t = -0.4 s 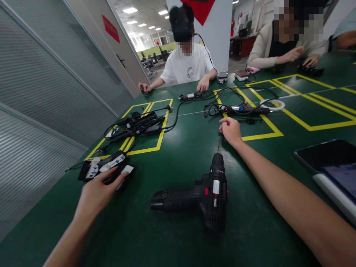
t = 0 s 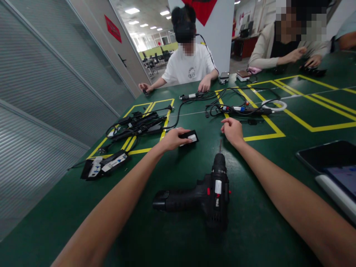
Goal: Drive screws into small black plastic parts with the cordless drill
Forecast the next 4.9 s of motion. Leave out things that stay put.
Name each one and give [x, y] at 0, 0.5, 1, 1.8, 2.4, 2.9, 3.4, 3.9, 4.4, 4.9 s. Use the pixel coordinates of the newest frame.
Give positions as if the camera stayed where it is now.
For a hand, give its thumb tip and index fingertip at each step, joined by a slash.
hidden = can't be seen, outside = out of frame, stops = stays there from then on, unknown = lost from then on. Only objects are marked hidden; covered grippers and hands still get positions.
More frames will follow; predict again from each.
black cordless drill: [206, 197] [206, 197] [206, 197] [210, 195] [231, 140] [252, 140] [255, 147] [249, 153] [245, 157] [244, 158]
small black plastic part with white label: [189, 138] [200, 138] [200, 138] [198, 139] [198, 139] [198, 139] [198, 136] [198, 133] stops
left hand: [191, 142]/[191, 132] [199, 143]/[207, 131] [199, 144]/[207, 132] [199, 213]/[204, 179] [228, 160]/[221, 136] [197, 141]/[196, 130] [202, 139]/[203, 134] [201, 134]/[202, 131] stops
right hand: [226, 124]/[221, 123] [226, 124]/[221, 123] [227, 124]/[221, 123] [230, 124]/[226, 122] [224, 166]/[216, 150] [237, 146]/[231, 141] [238, 156]/[233, 153] [234, 163]/[231, 162] [232, 168]/[229, 167] [230, 169]/[230, 171]

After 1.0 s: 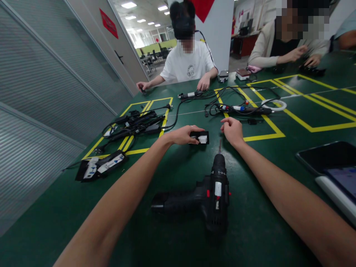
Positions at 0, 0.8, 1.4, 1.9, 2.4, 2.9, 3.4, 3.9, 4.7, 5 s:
black cordless drill: [206, 198] [210, 196] [231, 141] [252, 141] [255, 148] [249, 154] [245, 158] [244, 159] [239, 163] [240, 163]
left hand: [198, 144]/[207, 132] [199, 215]/[203, 180] [229, 162]/[222, 137] [196, 141]/[195, 130] [202, 139]/[202, 134] [201, 134]/[201, 131] [201, 135]/[202, 131] [201, 135]/[202, 131] [199, 138]/[201, 130] [198, 138]/[198, 126]
right hand: [227, 124]/[221, 122] [229, 124]/[225, 122] [225, 168]/[216, 152] [238, 148]/[231, 142] [239, 157]/[233, 155] [235, 165]/[231, 164] [232, 170]/[229, 169] [231, 171]/[230, 173] [224, 175]/[221, 169] [227, 176]/[230, 181]

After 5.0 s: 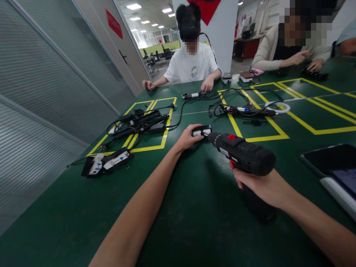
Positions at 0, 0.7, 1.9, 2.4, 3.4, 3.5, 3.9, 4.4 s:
black cordless drill: [245, 162] [246, 160] [245, 160] [246, 160] [246, 159] [246, 159] [250, 157] [237, 156]
right hand: [233, 174]/[236, 179] [234, 173]/[234, 175] [234, 171]/[231, 171] [234, 171]/[235, 174] [235, 169]/[234, 170] [235, 169]/[233, 170] [236, 166]/[237, 171] [226, 166]/[226, 168]

